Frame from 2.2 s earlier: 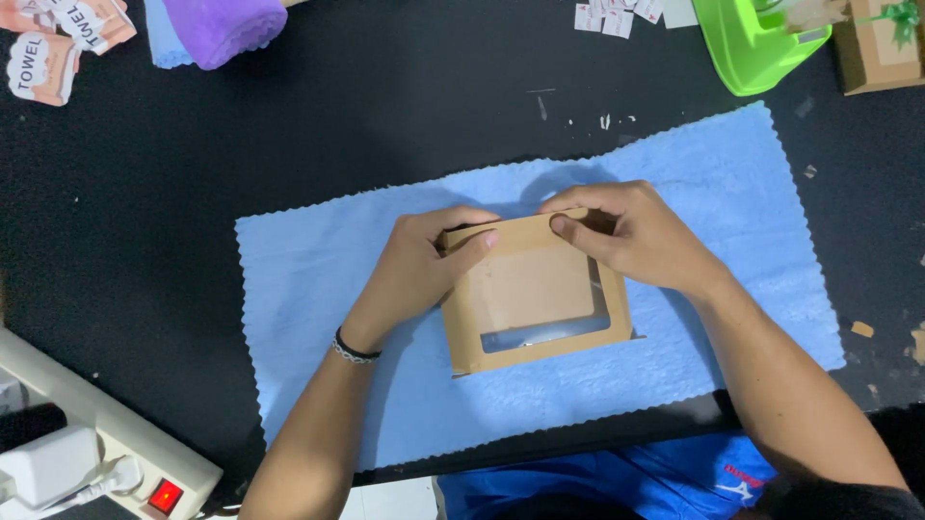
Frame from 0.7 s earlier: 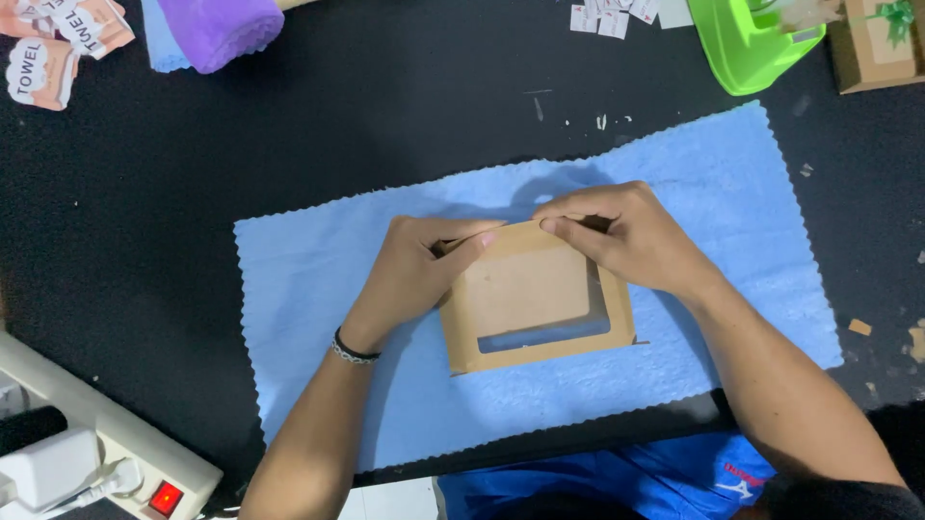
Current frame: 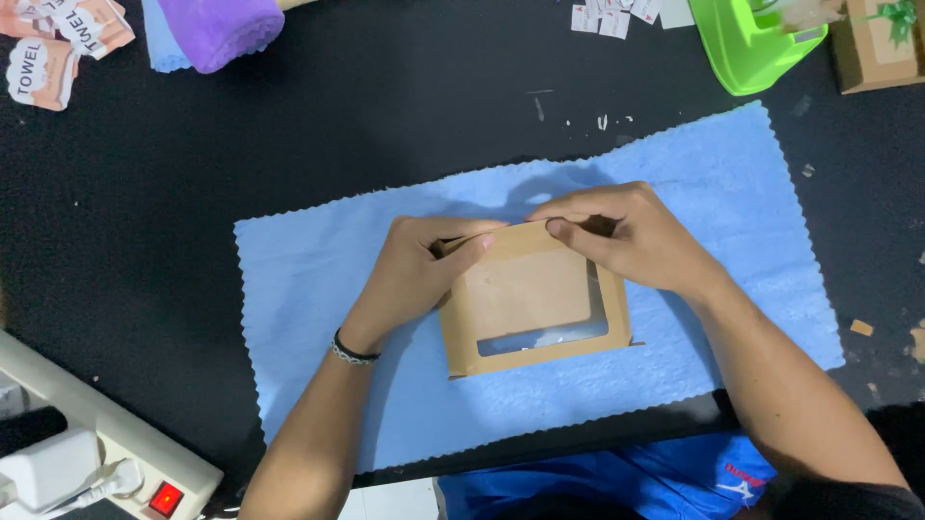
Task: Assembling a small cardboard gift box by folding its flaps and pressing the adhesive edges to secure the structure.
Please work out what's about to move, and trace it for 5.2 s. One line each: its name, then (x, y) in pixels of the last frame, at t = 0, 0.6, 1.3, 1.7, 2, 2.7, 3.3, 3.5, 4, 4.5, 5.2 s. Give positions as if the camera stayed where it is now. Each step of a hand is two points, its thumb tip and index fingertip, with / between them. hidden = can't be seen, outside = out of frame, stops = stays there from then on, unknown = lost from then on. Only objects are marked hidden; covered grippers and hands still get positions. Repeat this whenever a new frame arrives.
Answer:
brown cardboard box with clear window: (535, 295) (535, 293) (530, 286) (532, 282) (535, 278) (538, 261) (534, 208) (529, 194) (544, 227) (531, 248) (542, 248)
left hand: (483, 242)/(503, 226) (486, 242)/(505, 233) (477, 232)/(497, 222) (483, 229)/(502, 216) (482, 227)/(503, 217) (474, 219)/(487, 195) (465, 201)/(475, 189) (448, 207)/(457, 212) (449, 214)/(475, 202) (450, 208)/(465, 198) (468, 207)/(483, 175)
right hand: (554, 223)/(529, 220) (556, 223)/(529, 205) (562, 218)/(546, 207) (567, 210)/(555, 205) (567, 198)/(552, 191) (581, 183)/(573, 181) (614, 146)/(607, 138) (649, 125)/(608, 125) (613, 233)/(571, 193) (595, 259)/(564, 184) (584, 193)/(576, 182)

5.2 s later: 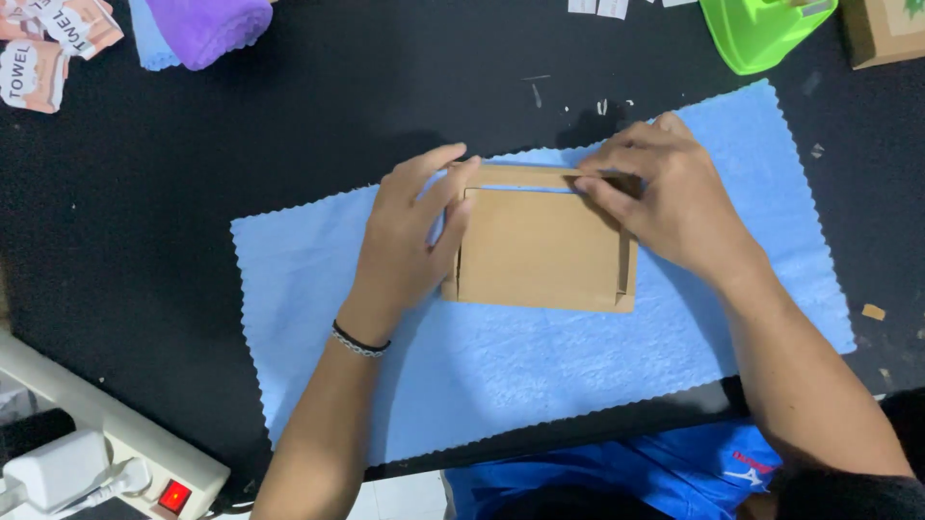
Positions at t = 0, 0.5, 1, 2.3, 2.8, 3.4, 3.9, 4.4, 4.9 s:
brown cardboard box with clear window: (541, 238) (542, 241) (544, 238) (522, 170) (518, 164) (519, 176) (559, 216) (581, 241) (556, 224)
left hand: (463, 198)/(477, 165) (497, 212)/(500, 190) (497, 214)/(501, 187) (421, 175)/(442, 161) (436, 184)/(423, 136) (444, 181)/(427, 131) (488, 212)/(515, 188) (520, 243)/(545, 231) (486, 216)/(513, 205)
right hand: (582, 181)/(574, 169) (581, 196)/(568, 179) (592, 204)/(570, 182) (629, 146)/(604, 156) (604, 142)/(579, 126) (621, 148)/(581, 117) (636, 129)/(626, 106) (628, 143)/(620, 145) (627, 136)/(631, 106)

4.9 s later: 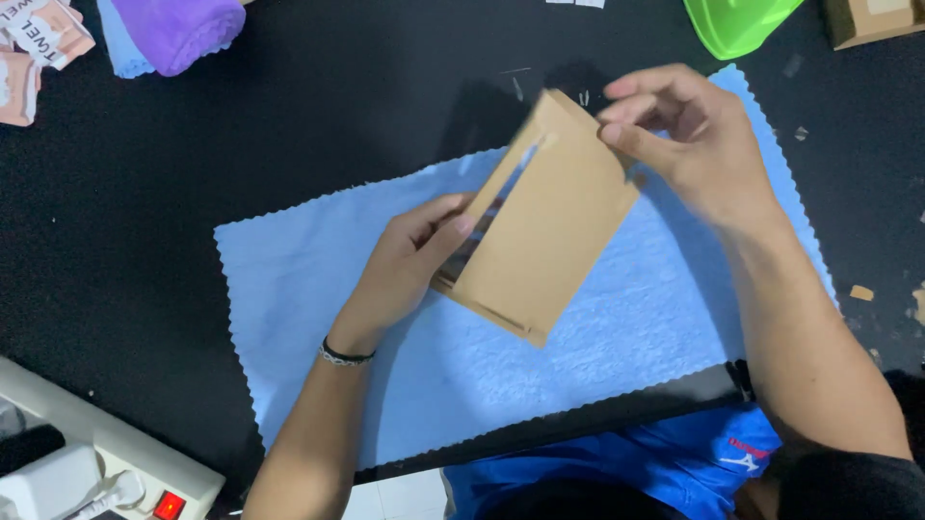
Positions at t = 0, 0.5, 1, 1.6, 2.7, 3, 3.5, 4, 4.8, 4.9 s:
brown cardboard box with clear window: (541, 220) (480, 144) (490, 153) (490, 160) (488, 167) (490, 167) (487, 154) (520, 195) stops
left hand: (469, 215)/(497, 202) (426, 183)/(436, 164) (428, 186)/(440, 161) (433, 180)/(443, 150) (445, 188)/(440, 150) (448, 189)/(442, 149) (430, 194)/(437, 144) (453, 211)/(474, 170) stops
right hand: (609, 128)/(611, 97) (510, 256)/(507, 241) (511, 236)/(516, 215) (518, 215)/(534, 235) (505, 227)/(510, 247) (503, 235)/(511, 251) (641, 124)/(642, 116) (676, 107)/(691, 77) (696, 123)/(696, 114) (700, 135)/(709, 111)

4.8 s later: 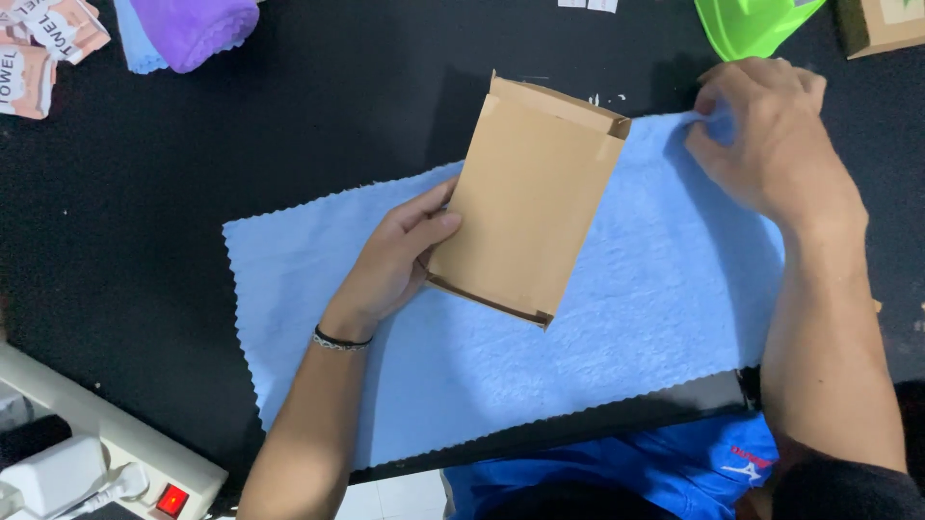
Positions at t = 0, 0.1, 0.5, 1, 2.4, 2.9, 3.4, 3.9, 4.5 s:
brown cardboard box with clear window: (526, 201) (525, 200) (526, 197) (523, 195) (552, 277) (544, 232) stops
left hand: (459, 214)/(486, 175) (459, 213)/(485, 175) (458, 212)/(483, 173) (455, 210)/(478, 173) (484, 246)/(510, 207) (462, 216)/(471, 188) (459, 212)/(469, 186) (448, 206)/(468, 184) (463, 216)/(471, 186)
right hand: (704, 129)/(705, 120) (708, 141)/(718, 117) (736, 169)/(739, 137) (707, 224)/(673, 202) (577, 199)/(569, 194) (598, 168)/(590, 156) (601, 170)/(590, 152) (604, 155)/(598, 141) (607, 157)/(603, 145)

